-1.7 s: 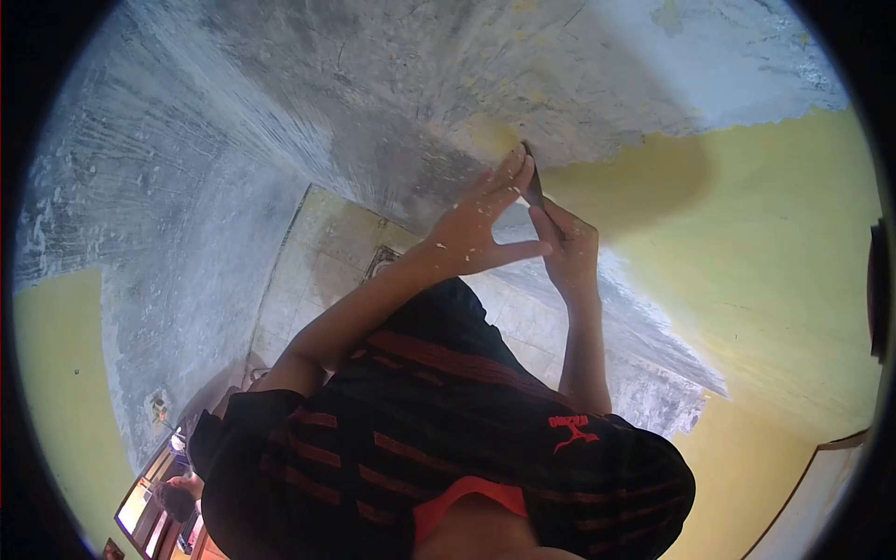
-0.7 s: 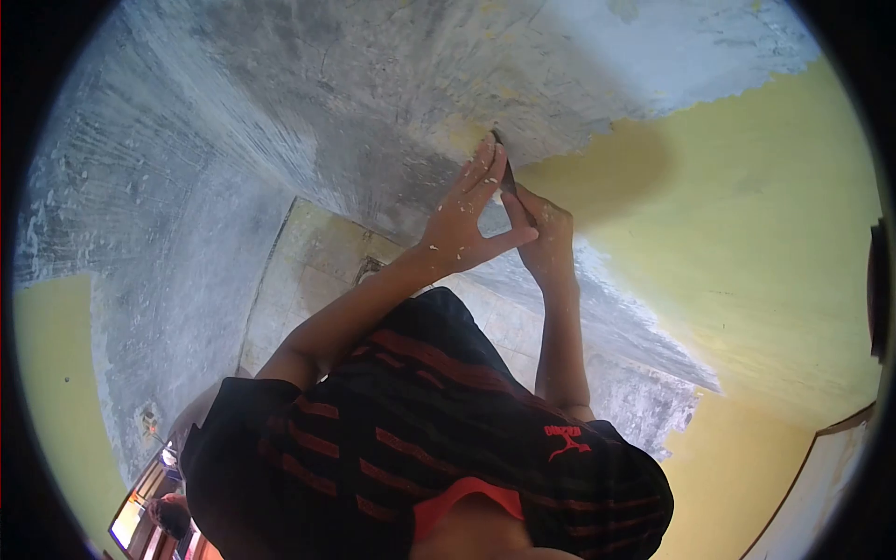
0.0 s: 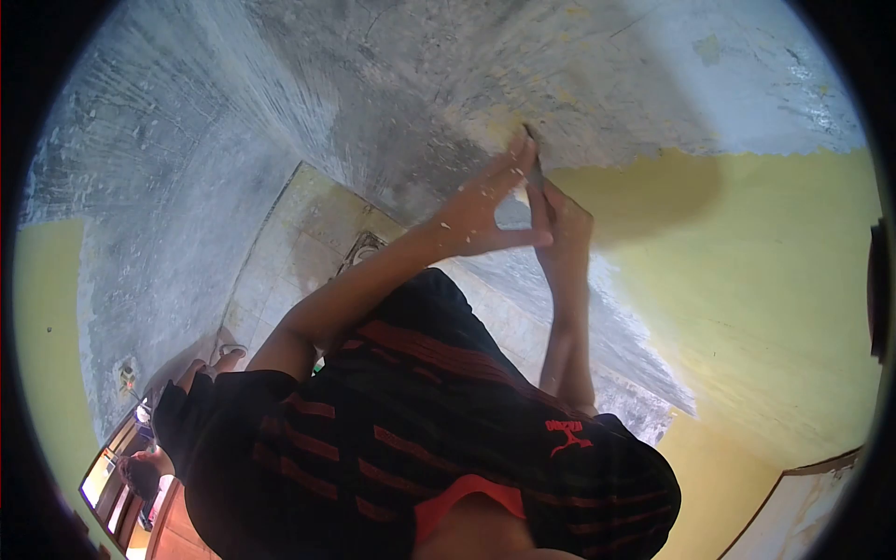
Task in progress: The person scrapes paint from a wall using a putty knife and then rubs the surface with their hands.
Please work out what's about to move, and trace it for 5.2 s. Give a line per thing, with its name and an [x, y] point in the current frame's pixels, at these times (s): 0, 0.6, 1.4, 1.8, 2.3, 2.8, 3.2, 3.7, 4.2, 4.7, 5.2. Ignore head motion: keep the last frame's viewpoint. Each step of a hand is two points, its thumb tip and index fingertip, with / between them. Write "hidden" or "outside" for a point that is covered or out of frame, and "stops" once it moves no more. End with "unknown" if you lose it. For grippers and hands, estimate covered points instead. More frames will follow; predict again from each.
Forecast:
metal putty knife: [535, 168] [533, 175] [523, 167] [533, 179] [527, 176] [519, 165] [527, 178] [520, 165] [513, 170] [520, 152] [509, 169]
right hand: [531, 189]/[537, 193] [527, 194]/[529, 185] [518, 190]/[520, 186] [527, 199]/[531, 199] [525, 197]/[530, 198] [520, 186]/[520, 194] [524, 192]/[524, 197] [512, 185]/[509, 189] [460, 191]/[456, 190] [474, 177]/[471, 172] [451, 196]/[452, 185]

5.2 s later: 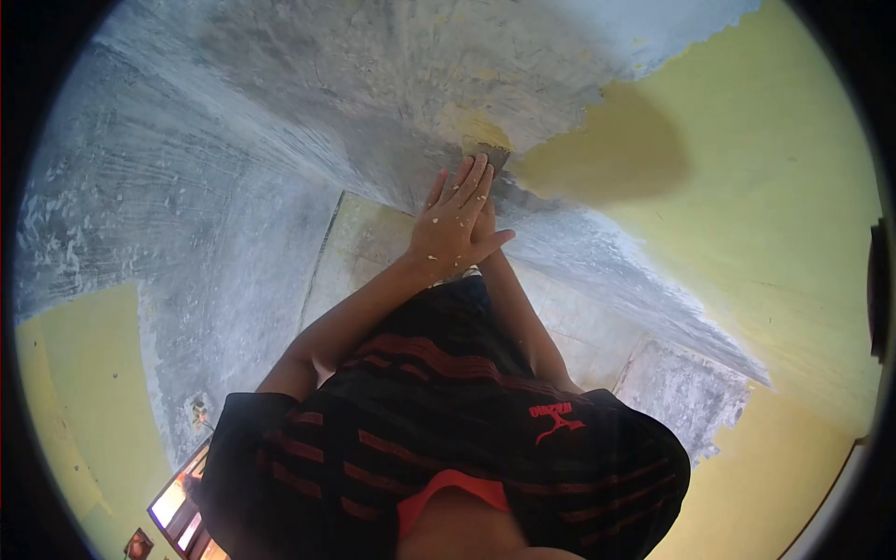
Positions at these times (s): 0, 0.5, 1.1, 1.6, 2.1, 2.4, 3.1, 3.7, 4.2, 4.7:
metal putty knife: [493, 162] [498, 159] [507, 160] [507, 159] [511, 180] [521, 188] [517, 184] [532, 192] [519, 184] [514, 179]
left hand: [509, 236]/[486, 167] [515, 234]/[494, 162] [522, 237]/[504, 160] [516, 243]/[504, 167] [524, 234]/[500, 156] [532, 244]/[512, 168] [536, 250]/[506, 165] [548, 243]/[516, 165] [539, 238]/[506, 157] [540, 233]/[506, 151]
right hand: [447, 202]/[448, 191] [463, 208]/[464, 193] [465, 222]/[465, 201] [464, 211]/[463, 192] [507, 201]/[511, 194] [527, 210]/[526, 196] [524, 208]/[526, 222] [528, 209]/[530, 214] [520, 203]/[525, 217] [511, 198]/[511, 215]

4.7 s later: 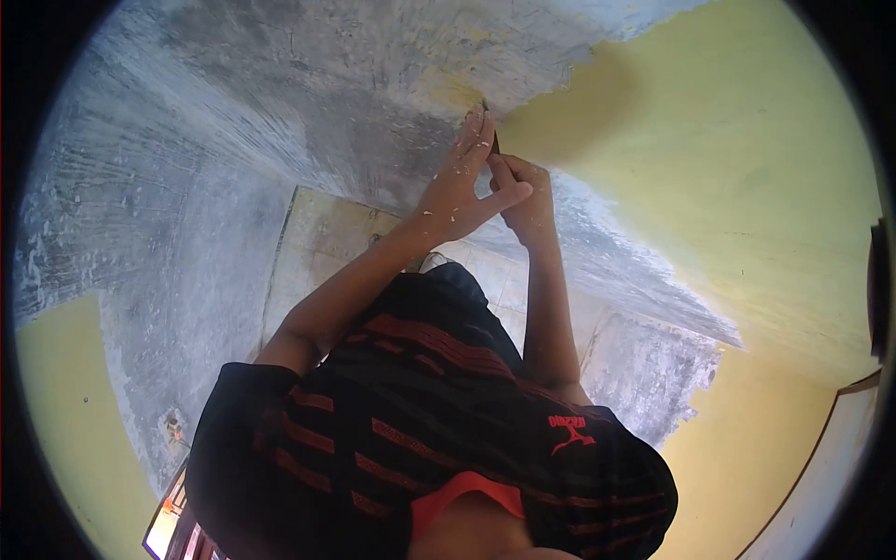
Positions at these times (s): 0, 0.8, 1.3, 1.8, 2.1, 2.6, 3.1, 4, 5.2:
metal putty knife: [494, 140] [497, 144] [496, 137] [506, 142] [502, 134] [504, 132] [506, 139] [475, 133] [478, 128]
left hand: [524, 190]/[486, 112] [527, 192]/[488, 115] [529, 203]/[487, 121] [524, 202]/[493, 117] [527, 204]/[491, 115] [527, 197]/[489, 111] [529, 201]/[491, 115] [499, 200]/[479, 130] [492, 198]/[484, 129]
right hand: [491, 159]/[491, 177] [494, 162]/[494, 176] [498, 166]/[504, 174] [503, 162]/[506, 181] [498, 154]/[502, 171] [502, 146]/[501, 168] [500, 157]/[498, 166] [435, 174]/[447, 154] [439, 161]/[452, 142]

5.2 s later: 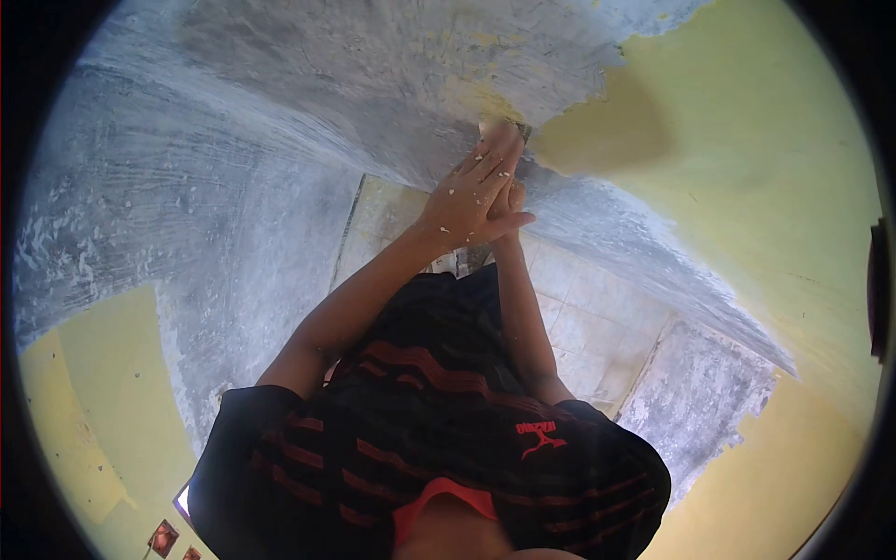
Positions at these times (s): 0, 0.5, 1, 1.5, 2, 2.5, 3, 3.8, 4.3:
metal putty knife: [518, 137] [527, 150] [535, 151] [539, 149] [542, 168] [538, 158] [532, 155] [545, 162] [543, 162]
left hand: [531, 218]/[519, 141] [556, 224]/[524, 140] [561, 216]/[530, 141] [566, 210]/[530, 142] [570, 231]/[529, 148] [562, 218]/[521, 141] [564, 212]/[519, 139] [568, 224]/[528, 139] unknown
right hand: [480, 171]/[495, 150] [529, 175]/[523, 179] [530, 177]/[542, 192] [540, 173]/[543, 171] [547, 197]/[550, 184] [557, 187]/[551, 183] [543, 174]/[537, 169] [553, 183]/[548, 197] [537, 181]/[534, 193]

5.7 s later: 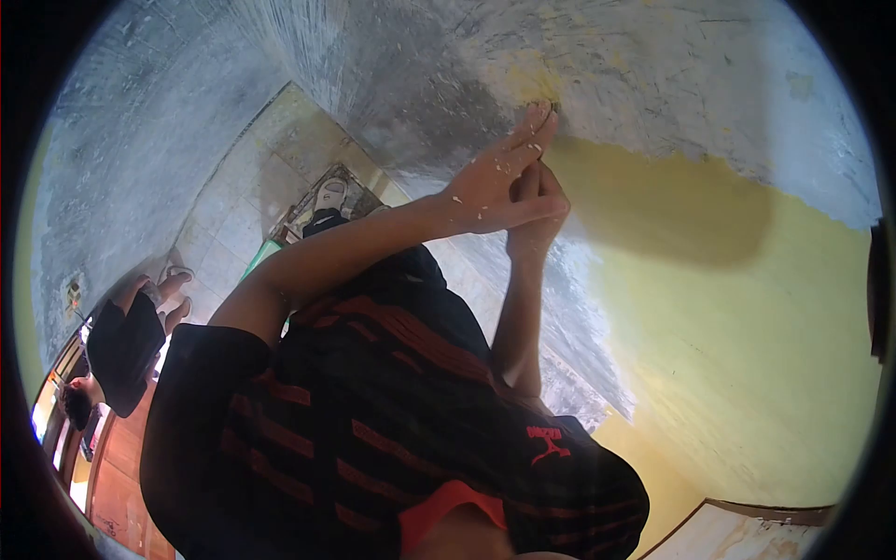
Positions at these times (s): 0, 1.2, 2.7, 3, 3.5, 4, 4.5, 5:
left hand: [557, 204]/[552, 117] [574, 223]/[558, 119] [559, 226]/[538, 127] [558, 222]/[539, 123] [547, 230]/[535, 131] [552, 215]/[539, 122] [548, 211]/[539, 115] [543, 208]/[534, 111]

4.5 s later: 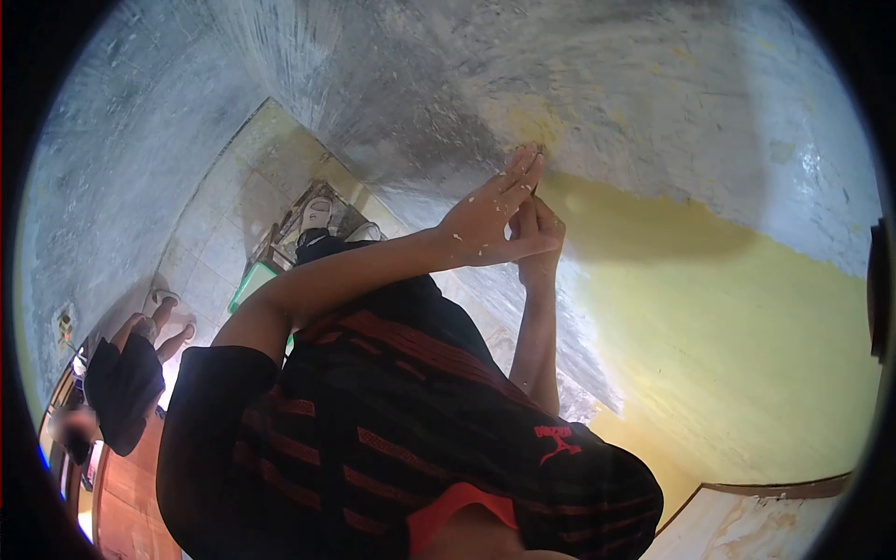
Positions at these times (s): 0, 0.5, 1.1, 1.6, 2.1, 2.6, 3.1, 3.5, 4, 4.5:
left hand: [548, 245]/[539, 157] [543, 244]/[535, 153] [545, 234]/[530, 141] [545, 225]/[530, 142] [539, 222]/[526, 138] [536, 222]/[527, 137] [532, 241]/[529, 162] [540, 246]/[544, 160] [548, 235]/[541, 146] [545, 233]/[533, 145]
right hand: [524, 192]/[508, 206] [520, 188]/[505, 202] [524, 175]/[504, 194] [519, 177]/[497, 197] [510, 177]/[490, 196] [506, 183]/[491, 189] [522, 206]/[504, 208] [534, 201]/[516, 210] [530, 185]/[518, 206] [528, 183]/[509, 192]

